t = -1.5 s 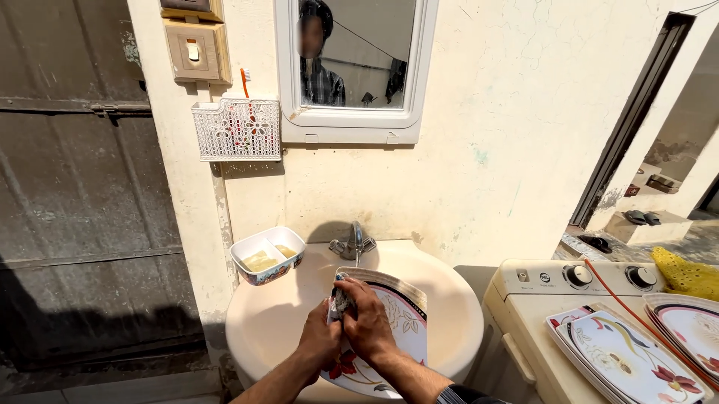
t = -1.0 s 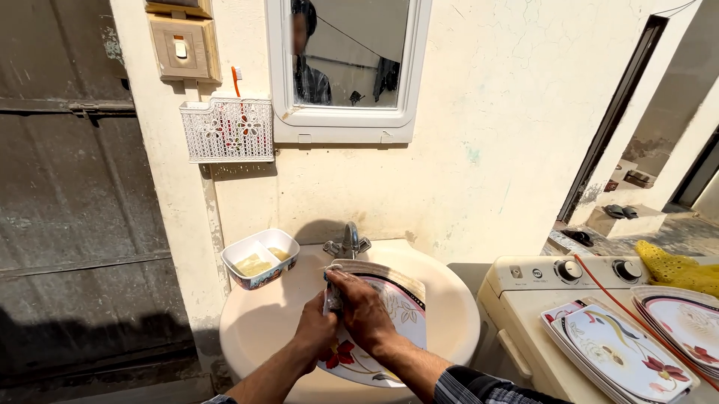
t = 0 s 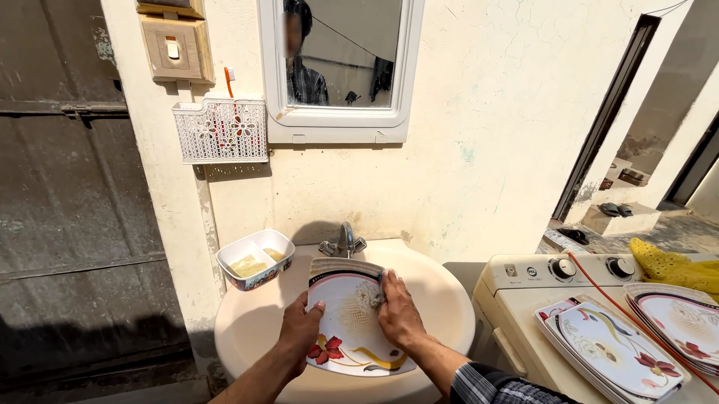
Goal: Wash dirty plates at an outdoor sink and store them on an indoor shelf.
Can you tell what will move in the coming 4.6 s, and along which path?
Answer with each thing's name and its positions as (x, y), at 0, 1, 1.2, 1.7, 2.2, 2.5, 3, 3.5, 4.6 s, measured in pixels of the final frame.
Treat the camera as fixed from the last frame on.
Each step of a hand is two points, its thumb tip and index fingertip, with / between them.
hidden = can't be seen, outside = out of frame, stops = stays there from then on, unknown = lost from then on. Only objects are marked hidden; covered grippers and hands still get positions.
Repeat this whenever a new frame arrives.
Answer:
square floral plate: (359, 318) (347, 311) (333, 303) (345, 313) (342, 314) (367, 313) (350, 318) (370, 301) (368, 272)
white and blue scrubbing cloth: (380, 294) (327, 296) (326, 328) (351, 318) (363, 322) (324, 302) (390, 296) (414, 279) (350, 276)
left hand: (321, 302)/(325, 294) (298, 283)/(316, 289) (280, 281)/(296, 291) (297, 289)/(311, 300) (292, 287)/(310, 295) (308, 288)/(327, 290) (293, 298)/(309, 305) (390, 351)/(376, 304) (324, 252)/(343, 249)
right hand: (389, 304)/(386, 272) (337, 304)/(321, 275) (338, 329)/(318, 309) (363, 322)/(348, 300) (373, 330)/(356, 313) (328, 310)/(317, 287) (390, 308)/(398, 289) (413, 290)/(414, 282) (351, 292)/(341, 266)

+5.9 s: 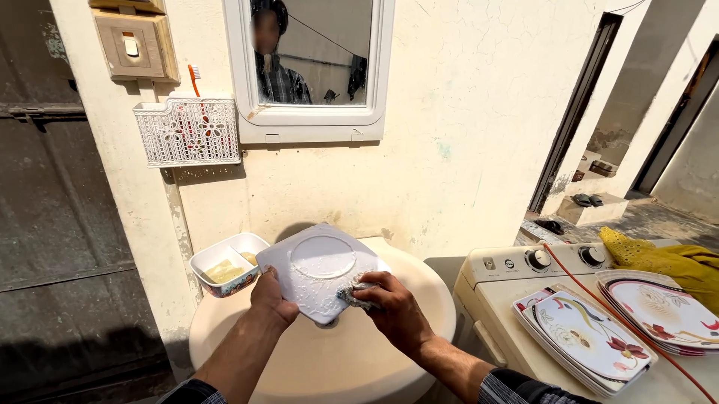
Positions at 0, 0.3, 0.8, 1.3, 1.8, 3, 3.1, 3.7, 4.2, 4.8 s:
square floral plate: (322, 270) (319, 272) (358, 314) (327, 327) (319, 324) (337, 323) (341, 328) (344, 321) (315, 301) (317, 329)
white and blue scrubbing cloth: (357, 293) (361, 293) (329, 273) (306, 299) (310, 296) (359, 284) (337, 284) (317, 282) (394, 290) (337, 293)
left hand: (273, 268)/(290, 258) (269, 268)/(285, 261) (311, 284)/(330, 284) (277, 298)/(299, 300) (262, 306)/(286, 303) (280, 298)/(302, 299) (285, 300)/(305, 301) (288, 289)/(311, 291) (245, 291)/(260, 298) (299, 311)/(298, 300)
right hand: (360, 310)/(353, 298) (362, 305)/(355, 294) (329, 274)/(323, 262) (319, 307)/(305, 284) (299, 303)/(281, 286) (354, 288)/(347, 272) (330, 286)/(322, 271) (316, 282)/(306, 264) (362, 274)/(350, 285) (319, 266)/(311, 272)

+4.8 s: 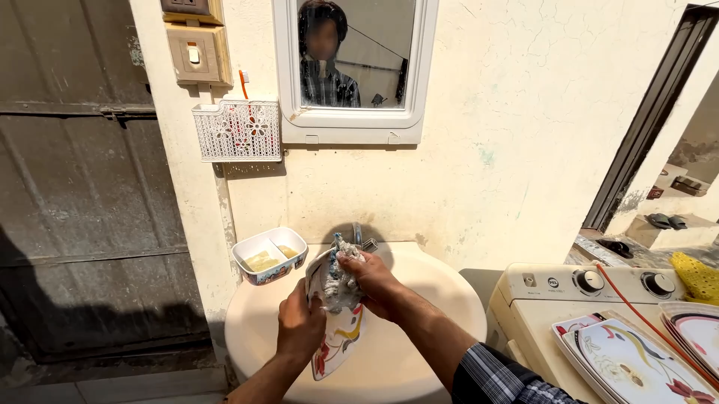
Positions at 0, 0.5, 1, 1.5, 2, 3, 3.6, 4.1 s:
square floral plate: (335, 316) (374, 315) (355, 303) (345, 323) (353, 321) (374, 310) (326, 306) (364, 296)
white and blue scrubbing cloth: (340, 278) (326, 270) (327, 327) (377, 320) (415, 328) (406, 306) stops
left hand: (318, 296)/(319, 286) (324, 283)/(338, 297) (294, 266)/(317, 281) (299, 284)/(315, 306) (299, 292)/(314, 303) (321, 278)/(331, 287) (263, 291)/(275, 302) (311, 269)/(322, 280)
right hand: (341, 255)/(333, 260) (337, 280)/(342, 256) (335, 329)/(320, 297) (379, 322)/(360, 309) (389, 295)/(384, 303) (417, 288)/(411, 296) (356, 272)/(352, 267) (398, 268)/(397, 267)

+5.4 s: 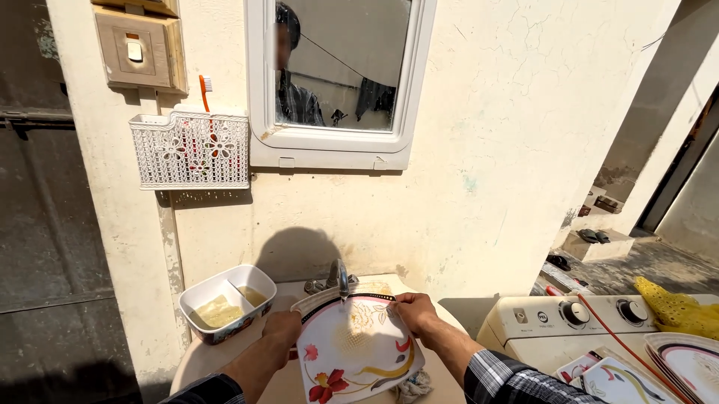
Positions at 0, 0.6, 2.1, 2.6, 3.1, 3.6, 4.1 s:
square floral plate: (356, 345) (307, 364) (322, 357) (319, 343) (375, 329) (349, 340) (431, 356)
left hand: (297, 310)/(302, 322) (243, 335)/(249, 349) (272, 374)/(269, 377) (272, 356)/(271, 358) (329, 324)/(331, 329) (314, 349)/(304, 354) (384, 373)/(381, 360)
right hand: (392, 305)/(391, 309) (345, 322)/(337, 318) (369, 346)/(359, 330) (362, 328)/(354, 322) (418, 320)/(410, 314) (393, 315)/(387, 326) (489, 343)/(470, 347)

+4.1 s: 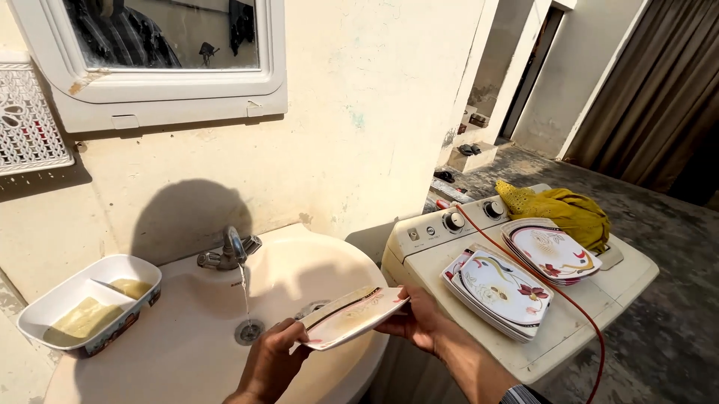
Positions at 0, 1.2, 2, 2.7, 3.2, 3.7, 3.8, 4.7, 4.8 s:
square floral plate: (351, 316) (540, 308) (526, 301) (493, 292) hidden hidden hidden hidden hidden
white and blue scrubbing cloth: (328, 343) (328, 343) (328, 343) (328, 343) (328, 343) (328, 343) (336, 337) (89, 377) (92, 371)
small stack of floral plates: (502, 288) (487, 277) (471, 230) (522, 275) (544, 298) (544, 298) (544, 298) hidden hidden
left hand: (307, 350)/(302, 339) (449, 274)/(435, 263) (410, 219)/(407, 226) (452, 264)/(445, 271) (446, 266)/(429, 262) (279, 311)/(288, 317) (269, 319)/(277, 324) outside outside
right hand: (400, 286)/(385, 294) (615, 345)/(599, 341) (575, 335)/(563, 323) (527, 319)/(519, 321) (510, 342)/(508, 348) (349, 331)/(346, 334) (344, 346)/(345, 312) (89, 349)/(97, 338) (106, 333)/(111, 341)

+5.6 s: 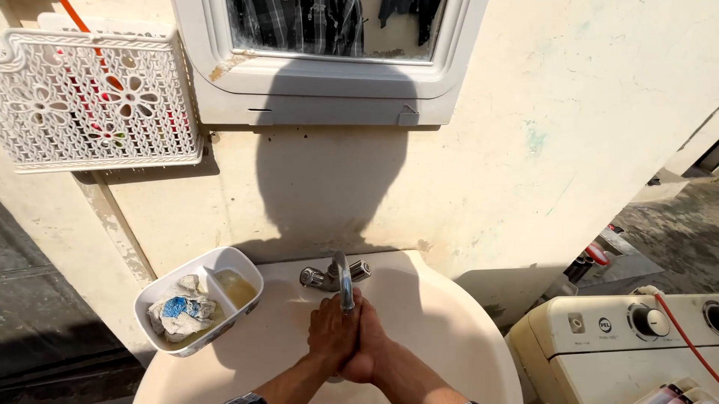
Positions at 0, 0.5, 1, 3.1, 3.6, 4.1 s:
left hand: (367, 301)/(365, 325) (324, 317)/(340, 332) (316, 271)/(315, 291) unknown
right hand: (352, 287)/(327, 308) (364, 286)/(372, 268) (378, 260)/(376, 277) unknown

